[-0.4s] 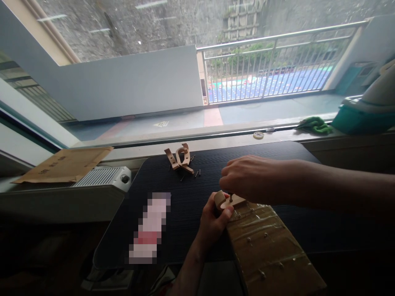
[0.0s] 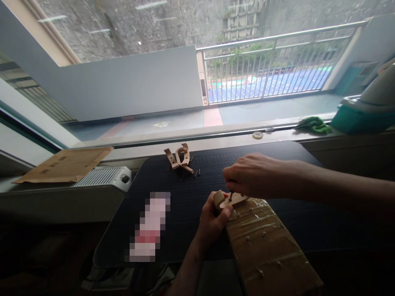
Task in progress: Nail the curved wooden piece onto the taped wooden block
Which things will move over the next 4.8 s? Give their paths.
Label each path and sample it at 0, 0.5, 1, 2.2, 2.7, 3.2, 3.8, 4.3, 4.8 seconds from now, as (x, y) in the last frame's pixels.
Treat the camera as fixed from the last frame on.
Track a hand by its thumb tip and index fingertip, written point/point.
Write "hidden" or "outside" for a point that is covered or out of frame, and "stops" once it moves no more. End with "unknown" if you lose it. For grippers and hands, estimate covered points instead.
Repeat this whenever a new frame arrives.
right hand: (232, 184)/(240, 187) (239, 190)/(236, 195) (236, 193)/(241, 190) (238, 189)/(239, 193) (239, 188)/(239, 189) (233, 188)/(238, 187) (237, 190)/(237, 194) (240, 195)/(240, 198) (230, 187)/(239, 189)

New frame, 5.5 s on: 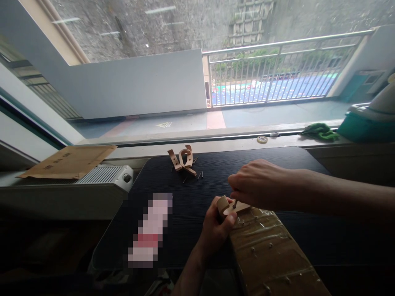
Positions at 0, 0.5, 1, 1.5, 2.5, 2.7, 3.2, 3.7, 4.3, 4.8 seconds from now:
black-handled screwdriver: (236, 201) (234, 201) (239, 197) (243, 186) (235, 191) (234, 192) (239, 191) (235, 197) (234, 198) (234, 203)
right hand: (235, 193)/(246, 197) (247, 196)/(246, 202) (239, 189)/(253, 192) (237, 183)/(249, 189) (232, 196)/(242, 197) (231, 185)/(239, 188) (237, 193)/(245, 195) (246, 200)/(249, 205) (228, 181)/(237, 184) (236, 194)/(244, 198)

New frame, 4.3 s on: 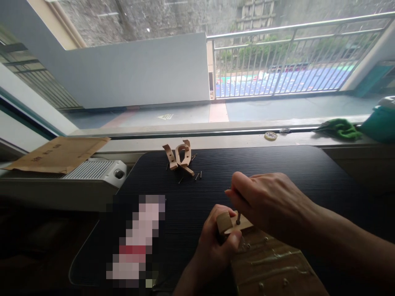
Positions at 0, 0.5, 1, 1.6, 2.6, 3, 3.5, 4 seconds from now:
black-handled screwdriver: (239, 215) (238, 224) (238, 231) (238, 225) (243, 228) (247, 211) (243, 230) (243, 203)
right hand: (231, 190)/(242, 195) (242, 212)/(253, 218) (232, 220)/(248, 221) (219, 196)/(239, 203) (242, 211)/(253, 217) (240, 193)/(255, 200) (237, 214)/(246, 218) (238, 202)/(244, 199)

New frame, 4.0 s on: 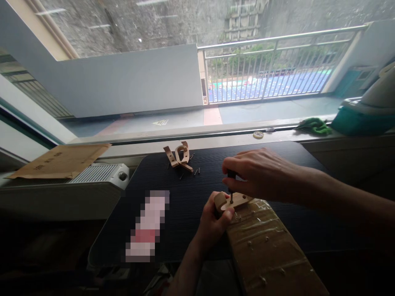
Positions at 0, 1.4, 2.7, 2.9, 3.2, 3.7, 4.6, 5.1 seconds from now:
black-handled screwdriver: (231, 181) (233, 185) (230, 186) (230, 195) (232, 190) (231, 191) (232, 184) (231, 194)
right hand: (227, 180)/(232, 179) (226, 180)/(233, 182) (226, 182)/(231, 184) (225, 185)/(231, 188) (225, 175)/(234, 179) (225, 181)/(233, 186) (224, 172)/(234, 175) (225, 183)/(233, 186)

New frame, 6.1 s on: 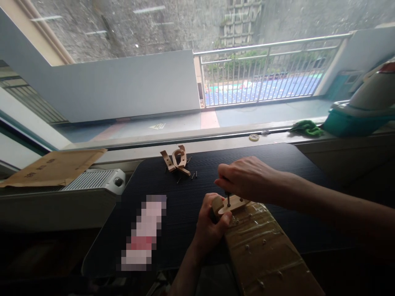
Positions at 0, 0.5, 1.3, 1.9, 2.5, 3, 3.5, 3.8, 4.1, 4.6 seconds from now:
right hand: (220, 182)/(229, 181) (229, 194)/(233, 195) (226, 191)/(228, 193) (237, 193)/(234, 197) (239, 194)/(238, 197) (230, 186)/(235, 188) (241, 188)/(238, 194) (231, 191)/(238, 192) (237, 194)/(238, 196) (219, 189)/(228, 188)

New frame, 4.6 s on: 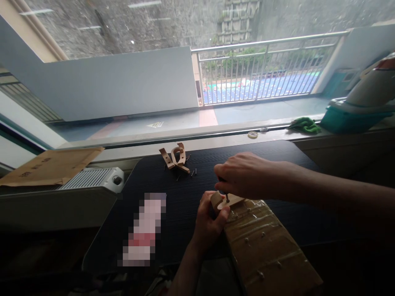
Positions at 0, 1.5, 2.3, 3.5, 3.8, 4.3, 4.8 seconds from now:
black-handled screwdriver: (225, 190) (227, 187) (229, 188) (228, 190) (230, 193) (240, 175) (230, 186)
right hand: (219, 185)/(228, 184) (228, 183)/(235, 186) (228, 184)/(238, 189) (237, 188)/(239, 192) (239, 188)/(241, 193) (231, 178)/(241, 178) (223, 177)/(237, 180)

